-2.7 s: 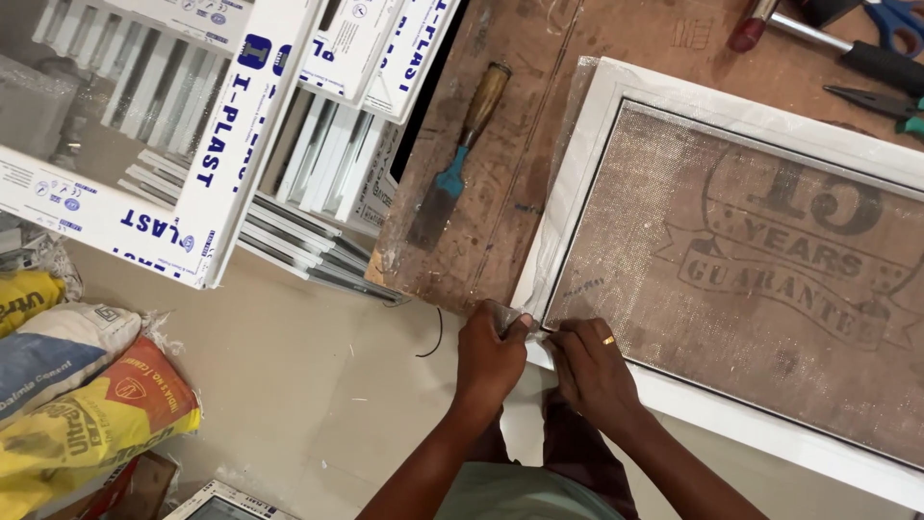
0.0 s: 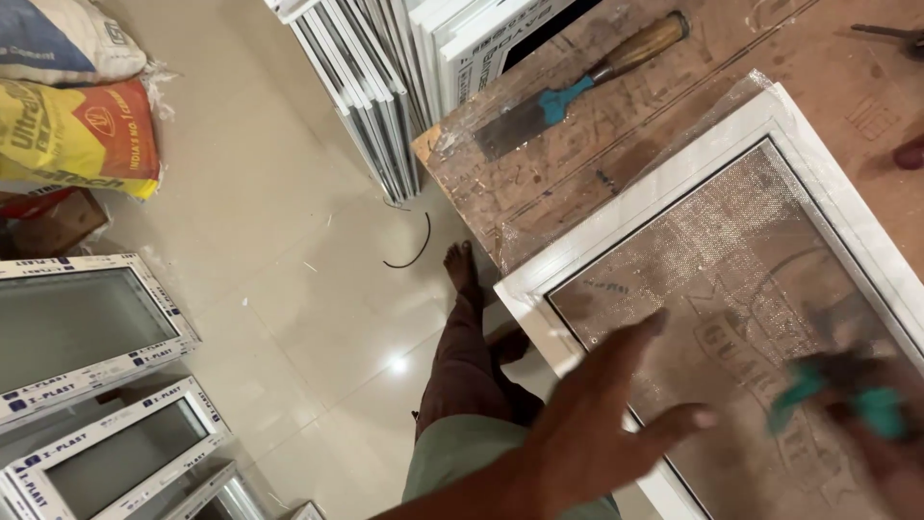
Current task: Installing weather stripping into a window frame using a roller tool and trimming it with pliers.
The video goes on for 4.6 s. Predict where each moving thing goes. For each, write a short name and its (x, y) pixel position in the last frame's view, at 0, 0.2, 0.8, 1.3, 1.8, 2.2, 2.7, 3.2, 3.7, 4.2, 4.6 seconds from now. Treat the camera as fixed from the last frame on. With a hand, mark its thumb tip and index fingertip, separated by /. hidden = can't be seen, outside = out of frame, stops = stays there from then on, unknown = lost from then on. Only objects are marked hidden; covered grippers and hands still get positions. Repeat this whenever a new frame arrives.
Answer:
green-handled needle-nose pliers: hidden (659, 417) (516, 347) (512, 325) (493, 322) (488, 318) (480, 312) (427, 309) (431, 298) (437, 314) (391, 322)
left hand: (694, 406)/(652, 318) (672, 388)/(658, 366) (609, 336)/(606, 342) (593, 310)/(594, 320) (589, 300)/(597, 310) (583, 294)/(595, 304) (584, 301)/(595, 311) (526, 291)/(498, 270) (519, 285)/(489, 267) stops

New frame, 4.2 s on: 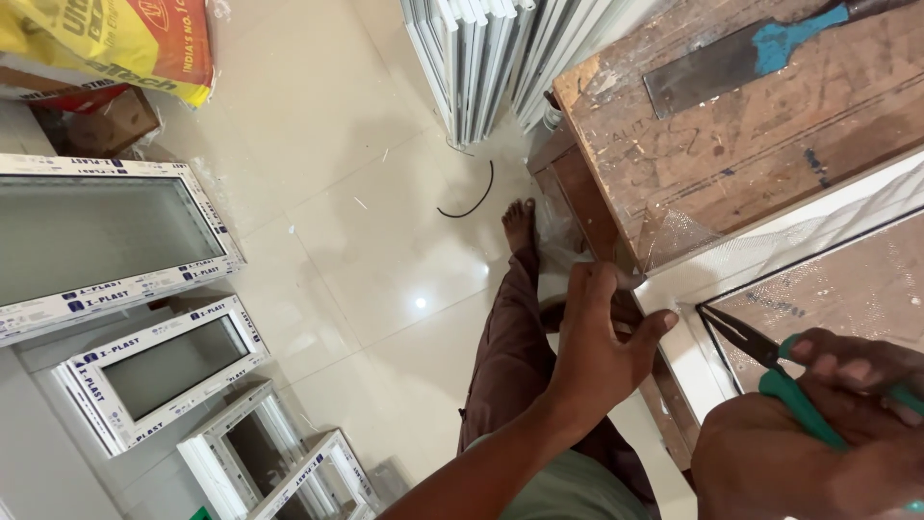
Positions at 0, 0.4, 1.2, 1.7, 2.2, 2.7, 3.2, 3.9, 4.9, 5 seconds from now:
green-handled needle-nose pliers: (783, 364) (782, 359) (826, 372) (849, 379) (850, 405) (831, 418) (850, 410) (857, 408) (744, 402) (749, 396)
left hand: (672, 314)/(629, 284) (671, 314)/(626, 275) (670, 310)/(628, 280) (717, 325)/(684, 257) (706, 333)/(722, 317) (735, 311)/(727, 305) (730, 328)/(724, 300) (711, 341)/(732, 257) (695, 346)/(706, 290) (693, 347)/(702, 295)
right hand: (910, 436)/(842, 394) outside/(828, 402) unknown

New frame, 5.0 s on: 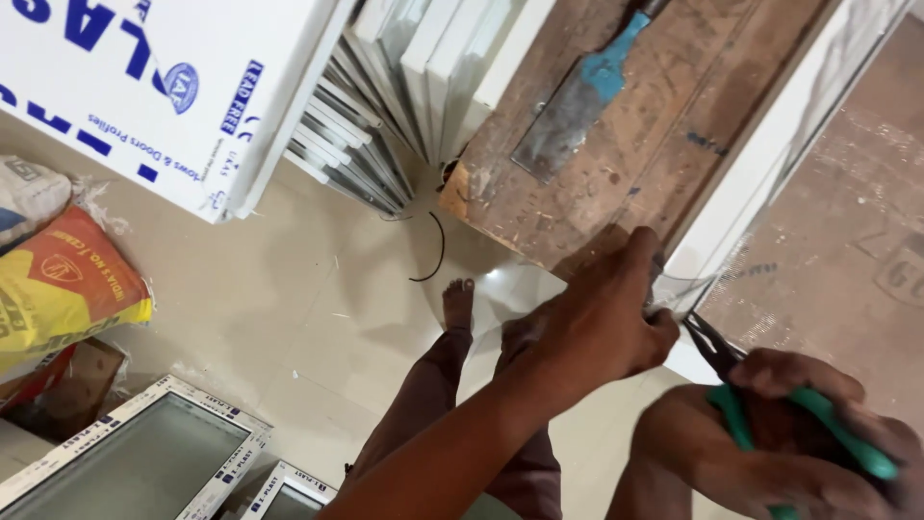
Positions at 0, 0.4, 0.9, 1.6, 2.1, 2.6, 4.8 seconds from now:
green-handled needle-nose pliers: (736, 378) (801, 356) (804, 358) (809, 361) (765, 377) (722, 398) (787, 391)
left hand: (668, 319)/(650, 260) (664, 314)/(646, 259) (655, 310)/(640, 261) (674, 313)/(648, 272) (668, 315)/(645, 270) (667, 317)/(644, 274) (667, 329)/(670, 316)
right hand: (868, 457)/(814, 395) (923, 386)/(857, 379) unknown

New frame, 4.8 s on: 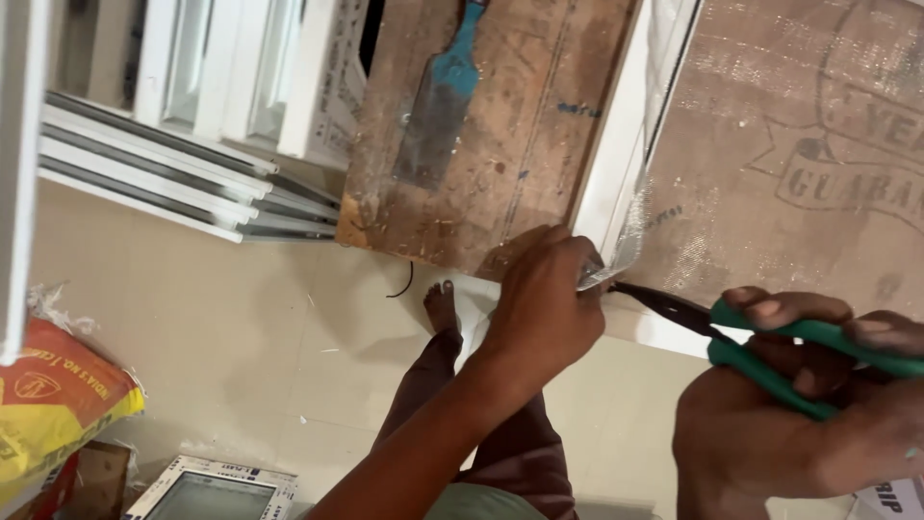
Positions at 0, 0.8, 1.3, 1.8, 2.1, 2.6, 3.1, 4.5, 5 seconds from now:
green-handled needle-nose pliers: (722, 328) (711, 343) (698, 304) (728, 280) (743, 268) (752, 174) (756, 167) (778, 291) hidden
left hand: (593, 289)/(593, 274) (599, 287)/(592, 269) (599, 281)/(590, 269) (607, 292)/(599, 275) (593, 288)/(587, 243) (594, 278)/(586, 229) (597, 279)/(588, 229) (604, 275)/(590, 258) (599, 276)/(587, 264)
right hand: outside/(841, 502) (862, 460)/(827, 370) (874, 400)/(850, 314) unknown

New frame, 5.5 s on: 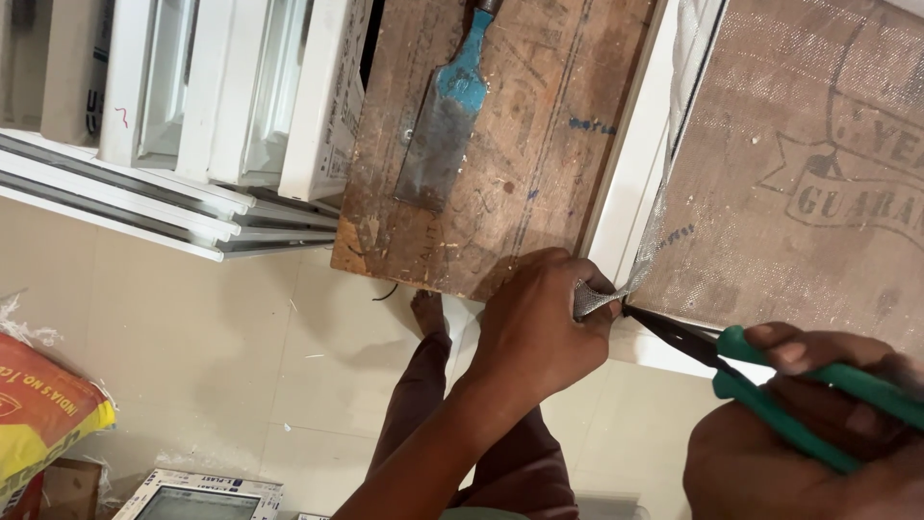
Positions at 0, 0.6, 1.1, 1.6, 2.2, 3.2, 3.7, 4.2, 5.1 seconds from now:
green-handled needle-nose pliers: hidden (685, 412) (669, 407) (709, 360) (798, 304) (742, 376) (710, 416) (709, 423) (676, 390)
left hand: (610, 313)/(597, 299) (613, 316)/(596, 306) (620, 312)/(593, 195) (624, 307)/(605, 230) (630, 316)/(587, 238) (673, 289)/(625, 246) (634, 282)/(616, 281) (640, 285)/(621, 285) (643, 260)/(602, 276)

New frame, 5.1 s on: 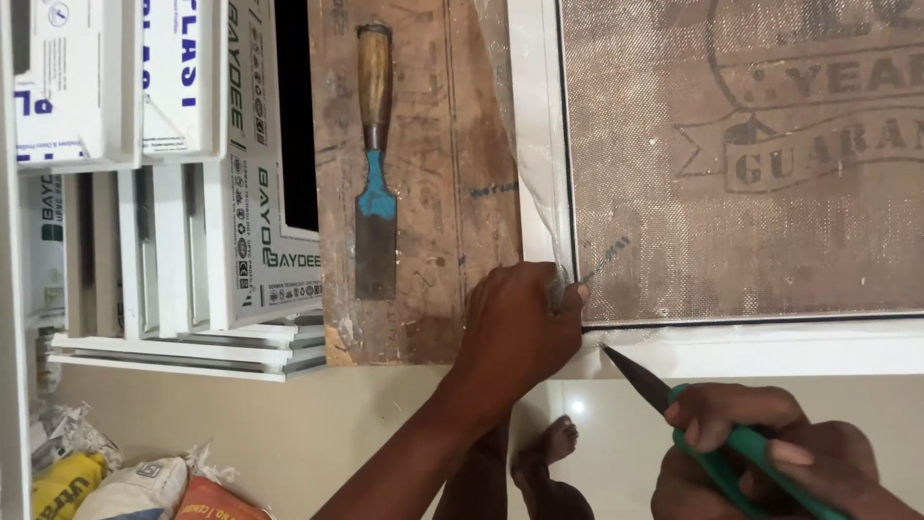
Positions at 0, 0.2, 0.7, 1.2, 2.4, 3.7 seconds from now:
green-handled needle-nose pliers: (679, 410) (677, 408) (678, 409) hidden (760, 408) (782, 372)
left hand: (583, 290)/(551, 313) (583, 288)/(552, 313) (584, 289)/(546, 312) (577, 308)/(547, 314) (618, 375)/(619, 333) (615, 359)/(615, 328)

